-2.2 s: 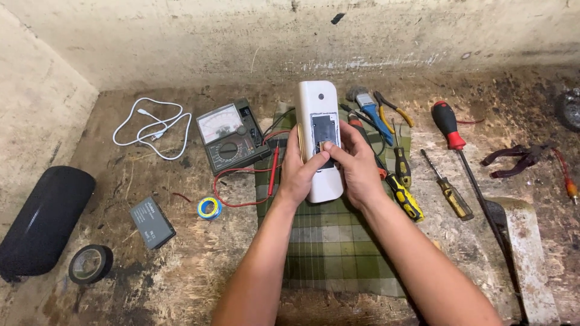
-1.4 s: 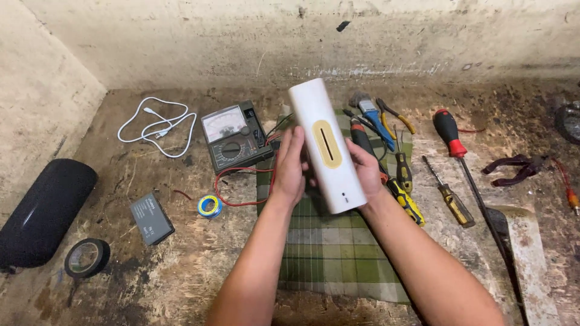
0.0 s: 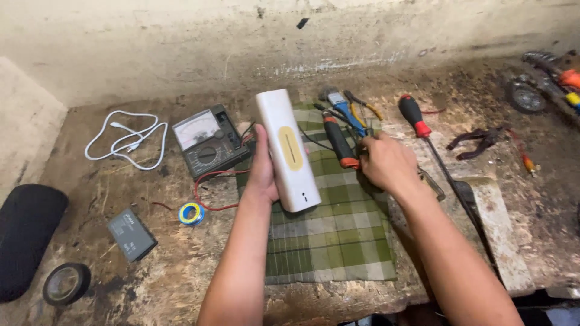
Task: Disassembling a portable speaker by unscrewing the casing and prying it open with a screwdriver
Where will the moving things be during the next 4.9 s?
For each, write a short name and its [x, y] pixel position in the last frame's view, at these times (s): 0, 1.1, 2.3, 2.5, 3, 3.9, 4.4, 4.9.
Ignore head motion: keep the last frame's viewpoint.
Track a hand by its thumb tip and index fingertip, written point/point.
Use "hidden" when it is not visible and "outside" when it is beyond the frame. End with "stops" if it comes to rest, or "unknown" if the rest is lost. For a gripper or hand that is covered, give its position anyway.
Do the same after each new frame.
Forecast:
beige portable speaker: [288, 150] [281, 142] [283, 141] [280, 139] [279, 138] [282, 143] [275, 143] [276, 141]
black and orange utility knife: [339, 141] [333, 169] [314, 167] hidden hidden [374, 136] [368, 138] [372, 142]
yellow and black screwdriver: [372, 165] [372, 165] [372, 165] [372, 165] [372, 165] [372, 165] [359, 147] [350, 135]
left hand: [257, 124]/[295, 135] [258, 123]/[276, 120] [279, 126]/[276, 122] [277, 126]/[274, 124] [271, 125]/[264, 122] [261, 120]/[276, 122] [245, 126]/[279, 129] [244, 127]/[271, 125]
right hand: [362, 159]/[362, 148] [328, 179]/[321, 156] [318, 180]/[313, 172] [319, 179]/[311, 165] [319, 175]/[313, 162] [364, 141]/[371, 121] [364, 170]/[366, 157] [373, 172]/[364, 152]

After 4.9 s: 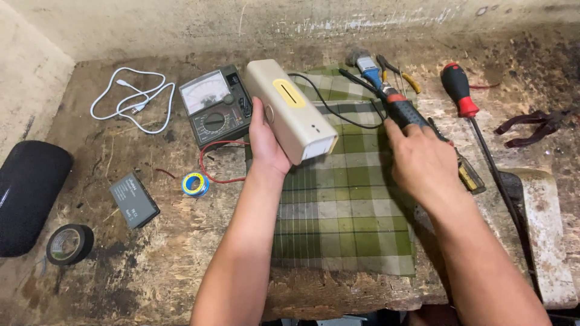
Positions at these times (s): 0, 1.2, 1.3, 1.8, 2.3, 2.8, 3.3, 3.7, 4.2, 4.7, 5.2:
yellow and black screwdriver: [378, 110] [348, 146] [349, 146] [375, 135] stops
amber-handled flathead screwdriver: [465, 168] [465, 168] [465, 168] [465, 171] [414, 159] [343, 141] [347, 150] [356, 157] stops
left hand: [255, 93]/[286, 93] [248, 93]/[277, 88] [248, 93]/[278, 89] [252, 93]/[276, 85] [251, 92]/[280, 87] [250, 89]/[281, 84] [258, 90]/[281, 87] [271, 91]/[284, 94] stops
right hand: [399, 156]/[391, 132] [352, 164]/[344, 132] [353, 164]/[344, 132] [451, 136]/[456, 133] [422, 119]/[428, 77] [363, 165]/[351, 139] [365, 167]/[349, 144] [367, 172]/[351, 149] stops

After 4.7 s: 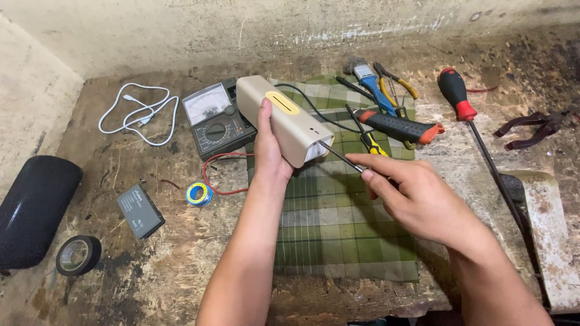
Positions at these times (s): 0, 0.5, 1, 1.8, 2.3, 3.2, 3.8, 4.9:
beige portable speaker: [284, 120] [285, 120] [286, 121] [284, 121] [282, 120] [303, 126] [310, 135] [302, 128]
amber-handled flathead screwdriver: [354, 166] [356, 166] [357, 167] [353, 165] [354, 167] [353, 149] [354, 158] [356, 137]
left hand: [266, 103]/[280, 103] [267, 103]/[282, 104] [267, 102]/[281, 103] [272, 106]/[280, 108] [271, 106]/[279, 106] [298, 121]/[309, 105] [313, 114]/[321, 110] [301, 107]/[308, 105]
right hand: [366, 177]/[347, 159] [367, 179]/[348, 159] [368, 179]/[349, 159] [361, 180]/[349, 158] [364, 179]/[346, 164] [359, 166]/[346, 142] [358, 158]/[351, 161] [366, 146]/[360, 145]

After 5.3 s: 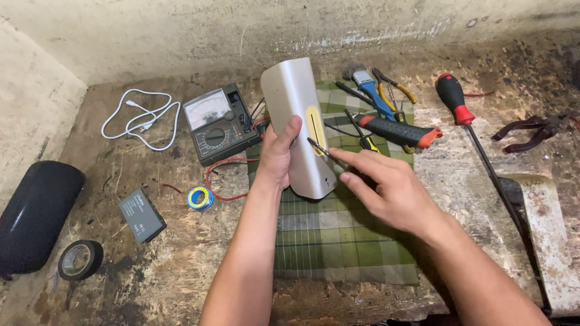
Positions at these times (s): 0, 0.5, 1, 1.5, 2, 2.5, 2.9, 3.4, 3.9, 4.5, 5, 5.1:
beige portable speaker: [300, 129] [299, 128] [301, 128] [301, 129] [315, 126] [310, 123] [305, 133] [307, 130] [308, 131] stops
amber-handled flathead screwdriver: [335, 159] [338, 163] [332, 158] [331, 156] [360, 135] [351, 148] [344, 143] [338, 135] [341, 135] [343, 133] [345, 128] [346, 127]
left hand: [302, 109]/[301, 108] [301, 108]/[303, 107] [317, 116]/[306, 109] [321, 118]/[307, 113] [303, 108]/[305, 107] [285, 105]/[294, 113] [287, 100]/[296, 104] [293, 104]/[290, 103] [301, 106]/[290, 103] [314, 114]/[292, 105] [321, 120]/[292, 105] [321, 121]/[292, 105]
right hand: [343, 174]/[327, 153] [349, 177]/[331, 158] [348, 185]/[335, 165] [345, 183]/[334, 165] [358, 150]/[355, 124] [339, 168]/[348, 137] [349, 153]/[337, 140] [353, 162]/[338, 138] [354, 163]/[339, 140] [357, 169]/[343, 146] [357, 166]/[347, 142] [358, 164]/[348, 140]

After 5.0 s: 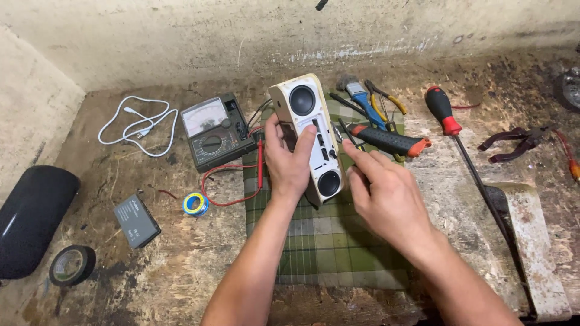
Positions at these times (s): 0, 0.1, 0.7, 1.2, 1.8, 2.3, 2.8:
amber-handled flathead screwdriver: [339, 137] [340, 136] [339, 135] [342, 138] [342, 136] [349, 141] [366, 157]
left hand: [316, 129]/[289, 114] [316, 129]/[289, 113] [309, 128]/[290, 113] [312, 128]/[291, 112] [317, 133]/[296, 111] [316, 140]/[299, 109] [315, 148]/[306, 116]
right hand: [350, 173]/[340, 150] [351, 171]/[341, 148] [354, 169]/[341, 148] [359, 173]/[344, 152] [354, 170]/[342, 142] [360, 176]/[347, 148] [373, 179]/[355, 151]

